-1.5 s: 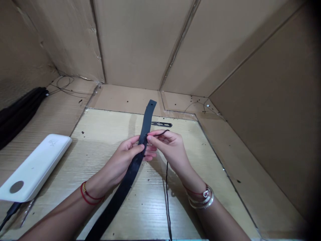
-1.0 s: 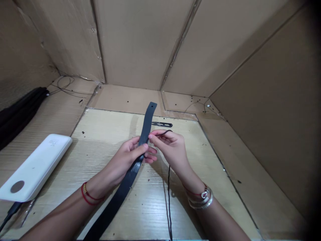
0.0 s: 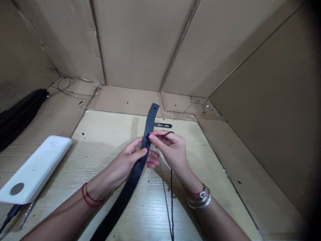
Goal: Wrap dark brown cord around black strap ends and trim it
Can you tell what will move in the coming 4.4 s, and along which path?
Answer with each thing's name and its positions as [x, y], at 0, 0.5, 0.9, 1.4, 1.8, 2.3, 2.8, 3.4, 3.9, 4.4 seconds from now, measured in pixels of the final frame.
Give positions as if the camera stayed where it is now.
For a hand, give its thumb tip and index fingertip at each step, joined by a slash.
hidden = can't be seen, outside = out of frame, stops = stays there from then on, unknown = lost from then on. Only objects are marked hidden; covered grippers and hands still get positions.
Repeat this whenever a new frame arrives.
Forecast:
black strap: [137, 169] [129, 168] [131, 166] [133, 168] [151, 189] [152, 194] [147, 187] [141, 151] [144, 143] [135, 161]
dark brown cord: [172, 179] [169, 176] [159, 176] [166, 179] [172, 182] [177, 178] [200, 161] [178, 178] [159, 187] [161, 178]
left hand: [151, 147]/[154, 139] [144, 139]/[147, 133] [146, 144]/[154, 133] [145, 149]/[149, 155] [158, 178]/[175, 179] [163, 180]/[164, 175] [160, 172]/[160, 167] [145, 148]/[146, 145] [148, 147]/[145, 149] [145, 141]/[141, 138]
right hand: [149, 135]/[151, 134] [148, 136]/[152, 139] [145, 143]/[148, 146] [145, 143]/[148, 145] [163, 133]/[165, 137] [194, 120]/[192, 123] [213, 116]/[209, 117] [150, 135]/[149, 129] [141, 147]/[145, 163] [150, 150]/[162, 166]

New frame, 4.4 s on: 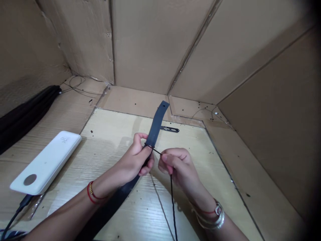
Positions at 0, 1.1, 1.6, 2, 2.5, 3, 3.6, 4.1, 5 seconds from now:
black strap: [143, 164] [148, 170] [145, 166] [161, 199] [166, 213] [153, 152] [139, 158] [128, 150] [149, 147]
dark brown cord: [172, 183] [172, 189] [174, 191] [180, 197] [203, 195] [197, 175] [191, 152] [192, 168] [161, 186]
left hand: [154, 145]/[150, 141] [157, 155]/[163, 163] [151, 152]/[173, 151] [169, 182]/[188, 198] [177, 199]/[180, 209] [157, 153]/[155, 158] [148, 139]/[146, 142] [141, 130]/[138, 131] [155, 145]/[153, 149]
right hand: [160, 154]/[172, 171] [156, 158]/[154, 161] [152, 153]/[155, 157] [155, 156]/[161, 153] [193, 150]/[195, 148] [204, 181]/[208, 180] [212, 148]/[208, 160] [182, 139]/[187, 148] [154, 149]/[150, 143]

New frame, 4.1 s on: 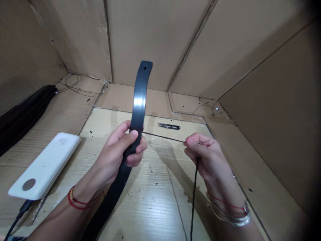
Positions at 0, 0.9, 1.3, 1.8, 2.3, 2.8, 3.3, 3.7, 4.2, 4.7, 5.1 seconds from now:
black strap: [129, 151] [150, 146] [152, 146] [155, 151] [156, 164] [159, 161] [160, 161] [163, 164] [158, 181] [151, 175] [156, 173]
dark brown cord: [196, 167] [164, 187] [165, 188] [168, 190] [174, 191] [174, 193] [174, 194] [177, 192] [178, 193] [182, 193] [177, 193]
left hand: [142, 130]/[139, 131] [156, 145]/[154, 149] [157, 147]/[154, 154] [159, 150]/[156, 156] [169, 163]/[157, 152] [158, 159]/[157, 166] [158, 164]/[158, 172] [168, 168]/[162, 177] [172, 160]/[169, 169] [164, 155]/[168, 163] [162, 157]/[170, 172]
right hand: [185, 138]/[190, 146] [155, 149]/[151, 143] [152, 157]/[159, 160] [161, 148]/[167, 159] [166, 144]/[169, 162] [164, 143]/[169, 162] [163, 142]/[168, 161] [169, 138]/[173, 156] [167, 143]/[168, 162] [172, 149]/[172, 156] [166, 153]/[166, 157]

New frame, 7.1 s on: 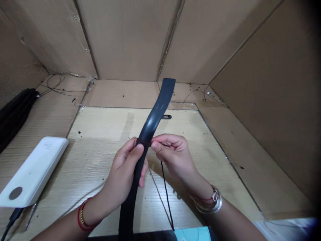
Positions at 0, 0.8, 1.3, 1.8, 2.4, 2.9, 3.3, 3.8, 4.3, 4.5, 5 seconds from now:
black strap: [139, 162] [139, 160] [143, 159] [141, 159] [144, 161] [143, 161] [147, 166] [137, 154] [139, 162] [140, 162] [145, 160]
dark brown cord: [165, 179] [160, 180] [166, 180] [166, 180] [164, 180] [163, 180] [164, 186] [163, 180] [163, 180] [162, 181] [166, 182]
left hand: [145, 141]/[146, 152] [137, 136]/[149, 159] [141, 138]/[154, 160] [143, 135]/[152, 159] [141, 141]/[153, 166] [136, 142]/[154, 167] [140, 144]/[157, 183] [152, 147]/[151, 157] [145, 141]/[151, 155] [144, 142]/[154, 158] [145, 143]/[158, 156]
right hand: [149, 142]/[151, 143] [148, 145]/[147, 146] [148, 144]/[152, 147] [150, 141]/[150, 145] [151, 143]/[152, 144] [151, 145]/[151, 146] [155, 156]/[143, 150] [149, 139]/[145, 138] [151, 141]/[150, 141] [153, 141]/[150, 138] [154, 147]/[147, 142]

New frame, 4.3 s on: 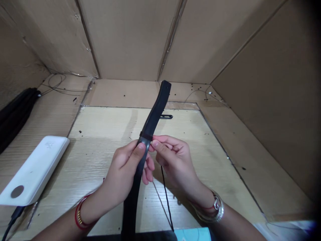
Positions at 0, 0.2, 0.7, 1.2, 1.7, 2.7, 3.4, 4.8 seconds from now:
black strap: [140, 162] [141, 163] [147, 160] [145, 163] [144, 165] [143, 155] [145, 159] [144, 164]
left hand: [147, 141]/[153, 155] [146, 142]/[155, 158] [146, 143]/[159, 156] [151, 145]/[156, 159] [146, 144]/[159, 166] [152, 151]/[153, 163] [148, 142]/[151, 140] [150, 142]/[157, 157]
right hand: [152, 141]/[152, 141] [155, 142]/[151, 138] [155, 147]/[148, 142] [154, 139]/[153, 150] [159, 137]/[152, 151] [154, 139]/[143, 139] [155, 140]/[150, 146] [156, 137]/[154, 147]

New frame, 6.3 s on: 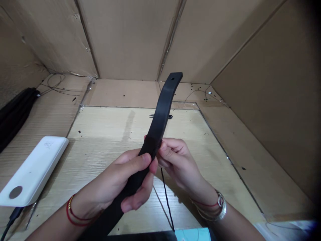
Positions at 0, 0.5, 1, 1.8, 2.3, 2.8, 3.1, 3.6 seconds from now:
black strap: [142, 169] [143, 177] [138, 157] [140, 153] [148, 164] [144, 156] [141, 165] [140, 162]
left hand: [147, 151]/[155, 171] [152, 156]/[164, 171] [151, 150]/[146, 143] [148, 146]/[143, 156] [146, 148]/[155, 159] [157, 151]/[156, 156] [149, 143]/[154, 155] [145, 141]/[156, 152]
right hand: [159, 143]/[152, 154] [158, 149]/[145, 148] [153, 137]/[150, 147] [156, 139]/[154, 154] [160, 148]/[146, 141] [153, 142]/[150, 147] [154, 139]/[155, 147] [156, 137]/[157, 145]

